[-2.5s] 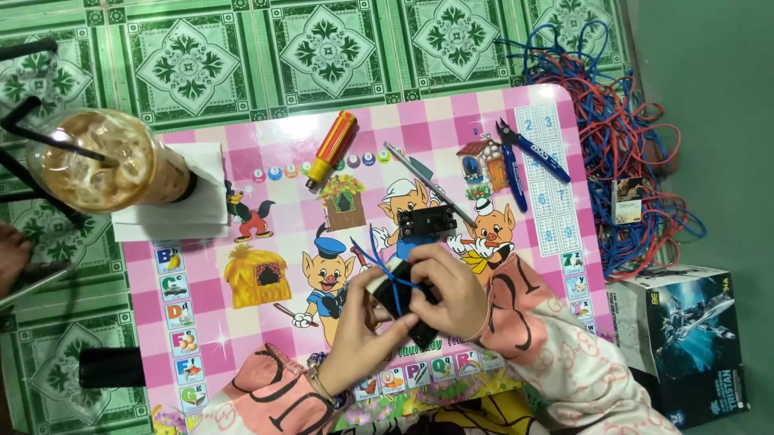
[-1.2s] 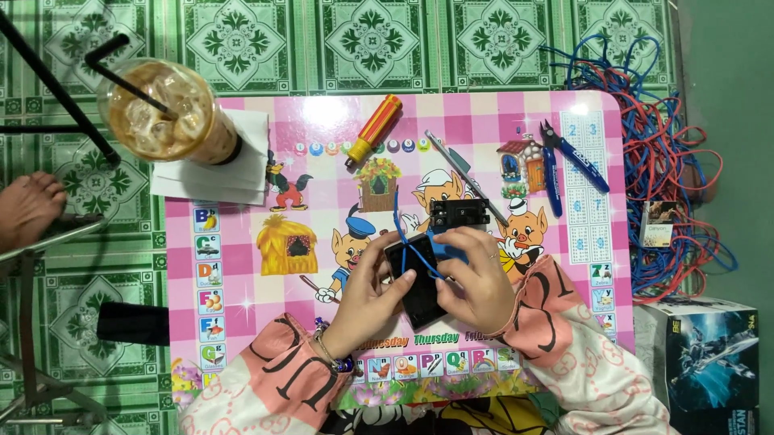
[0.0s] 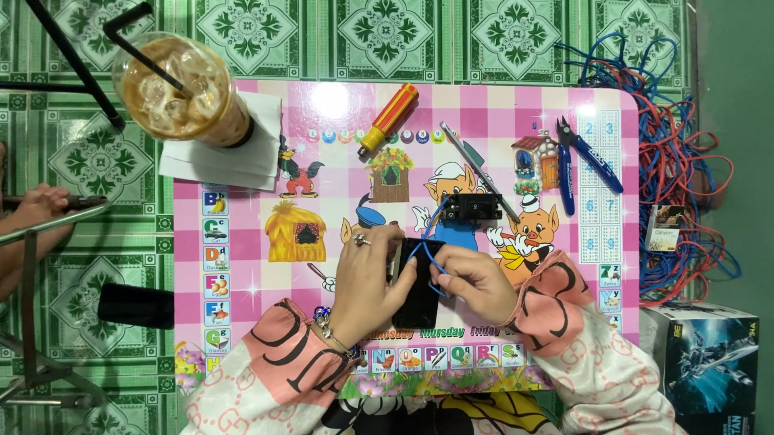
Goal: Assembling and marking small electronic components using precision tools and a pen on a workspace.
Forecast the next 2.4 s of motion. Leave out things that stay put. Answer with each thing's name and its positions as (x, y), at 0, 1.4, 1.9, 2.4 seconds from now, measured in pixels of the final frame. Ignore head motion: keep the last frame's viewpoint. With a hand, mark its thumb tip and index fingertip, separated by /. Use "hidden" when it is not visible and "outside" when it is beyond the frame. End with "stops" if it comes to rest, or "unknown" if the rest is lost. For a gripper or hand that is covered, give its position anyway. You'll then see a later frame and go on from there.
white and black power socket with blue wires: (418, 283) (410, 265) (421, 273) (439, 278)
left hand: (413, 260)/(401, 238) (395, 245)/(395, 240) (412, 264)/(413, 256) (426, 292)/(422, 276)
right hand: (437, 271)/(459, 295) (452, 262)/(447, 283) (458, 260)/(458, 273) (459, 262)/(473, 280)

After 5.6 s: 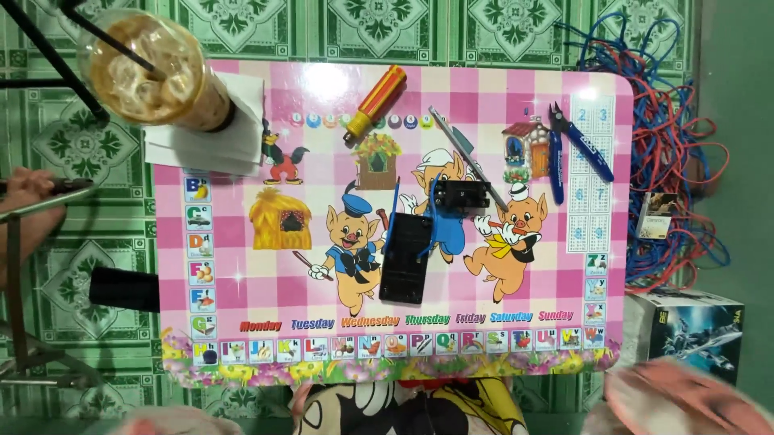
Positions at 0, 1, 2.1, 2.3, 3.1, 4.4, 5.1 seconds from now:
white and black power socket with blue wires: (405, 257) (400, 233) (405, 241) (407, 246) (419, 245) (427, 237) (425, 241)
thin metal screwdriver shaft: (468, 158) (468, 158) (517, 238) (484, 221) (563, 241) (452, 247) (463, 248)
left hand: outside/(175, 428) (400, 272)/(411, 229) (383, 233)/(373, 227) (392, 239)/(379, 227) (419, 271)/(404, 222) (426, 247)/(432, 239) (437, 264)/(430, 230)
right hand: (620, 380)/(604, 371) (478, 174)/(494, 165) (461, 241)/(465, 241) (434, 225)/(437, 220) (510, 233)/(505, 234) (423, 256)/(432, 251) (451, 250)/(451, 234)

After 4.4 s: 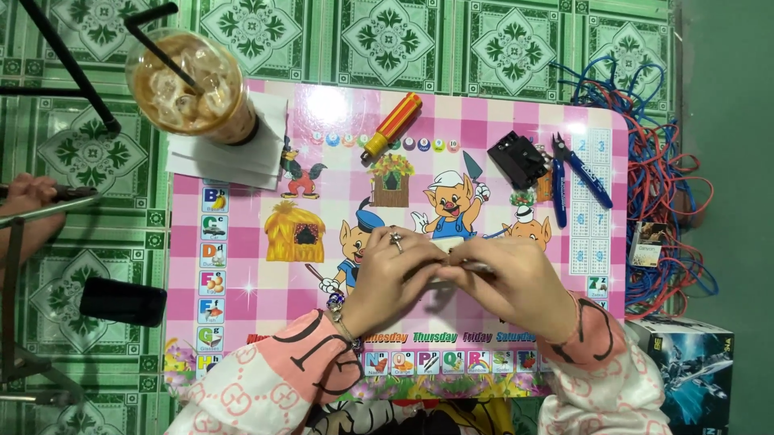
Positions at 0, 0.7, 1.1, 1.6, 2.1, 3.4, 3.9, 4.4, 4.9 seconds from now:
thin metal screwdriver shaft: (472, 265) (482, 265) (477, 262) (485, 265) (490, 265) (517, 278) (566, 248) (588, 220) (599, 203)
left hand: (440, 265)/(446, 258) (449, 282)/(444, 249) (450, 283)/(446, 250) (449, 283)/(446, 251) (450, 283)/(445, 252) (442, 269)/(441, 250) (444, 261)/(435, 259) (443, 260)/(438, 259) (448, 266)/(439, 254)
right hand: (442, 273)/(449, 269) (469, 268)/(468, 252) (464, 265)/(467, 258) (467, 261)/(468, 263) (470, 270)/(472, 264) (499, 276)/(496, 257) (589, 226)/(591, 223) (618, 205)/(619, 200) (636, 196)/(633, 195)

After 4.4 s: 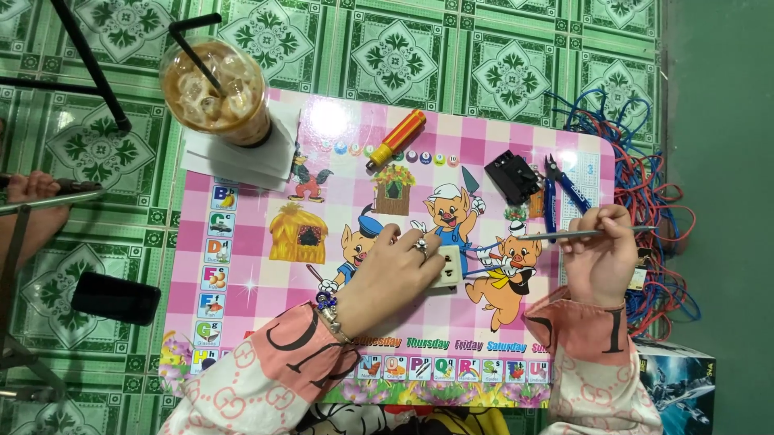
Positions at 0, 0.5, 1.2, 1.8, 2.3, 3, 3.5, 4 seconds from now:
thin metal screwdriver shaft: (576, 234) (587, 220) (593, 217) (597, 217) (610, 225) (611, 232) (617, 242) (619, 239)
plastic cup of iced coffee with black straw: (216, 91) (216, 91) (216, 91) (216, 91) (197, 71) (202, 110) (238, 155) hidden
left hand: (440, 265)/(434, 264) (444, 271)/(436, 259) (446, 258)/(433, 249) (223, 113)/(213, 114) (243, 98)/outside (232, 122)/(162, 89) (232, 197)/(224, 155) unknown
right hand: (603, 222)/(605, 217) (621, 215)/(618, 214) (623, 214)/(621, 211) (630, 214)/(628, 212) (629, 214)/(629, 211) (635, 216)/(632, 215) (642, 223)/(638, 220) (641, 221)/(637, 220)

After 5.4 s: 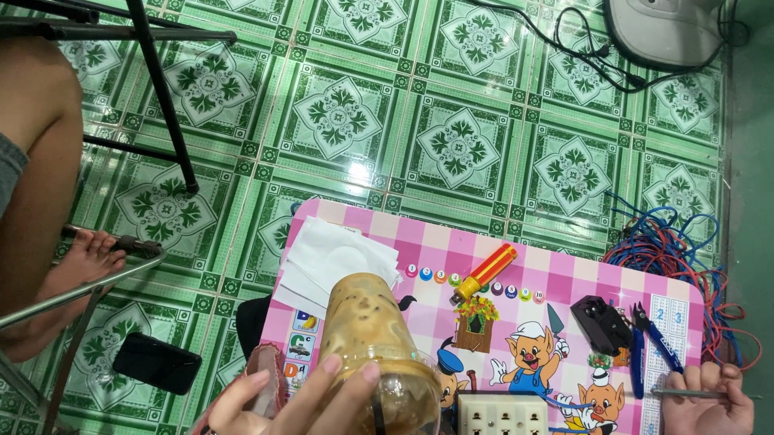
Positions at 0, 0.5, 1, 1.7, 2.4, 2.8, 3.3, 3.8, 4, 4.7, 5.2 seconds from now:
thin metal screwdriver shaft: (701, 394) (699, 397) (716, 414) outside outside (568, 427) outside outside outside hidden hidden
plastic cup of iced coffee with black straw: (374, 358) (340, 319) (339, 288) stops
left hand: (360, 400)/(370, 368) (371, 363)/(323, 281) (447, 433)/(396, 390) outside/(505, 384) (486, 412)/(492, 360) (477, 401)/(495, 378) outside outside outside outside outside
right hand: (730, 382)/(724, 377) (731, 388)/(727, 385) (757, 413)/(732, 401) outside/(558, 430) outside/(529, 426) (541, 434)/(517, 415) outside/(515, 416) (516, 425)/(514, 421) (526, 429)/(519, 427) (520, 416)/(509, 408) (526, 414)/(515, 423)

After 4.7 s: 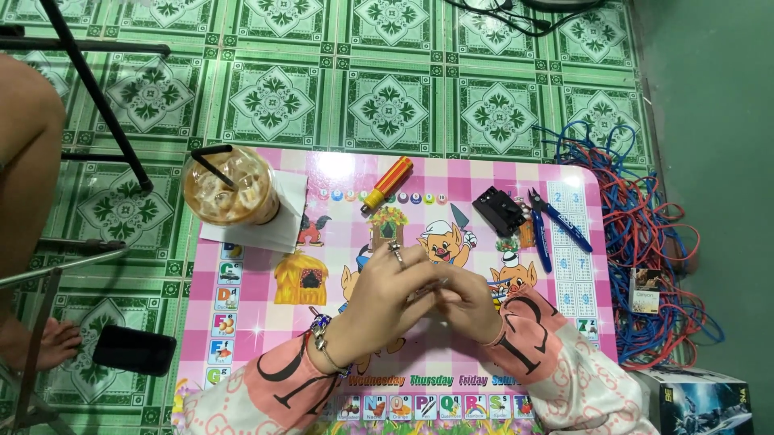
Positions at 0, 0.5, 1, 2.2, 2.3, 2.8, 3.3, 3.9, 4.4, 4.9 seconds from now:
thin metal screwdriver shaft: hidden hidden (441, 279) (447, 279) (441, 279) (436, 268) (440, 281) (447, 283) (437, 287) (418, 274)
left hand: (446, 289)/(448, 276) (444, 283)/(452, 273) (442, 283)/(443, 273) (445, 289)/(444, 278) (443, 289)/(440, 278) (437, 286)/(431, 276) (423, 287)/(436, 276) (430, 289)/(433, 276) (429, 293)/(437, 278) (410, 280)/(426, 269)

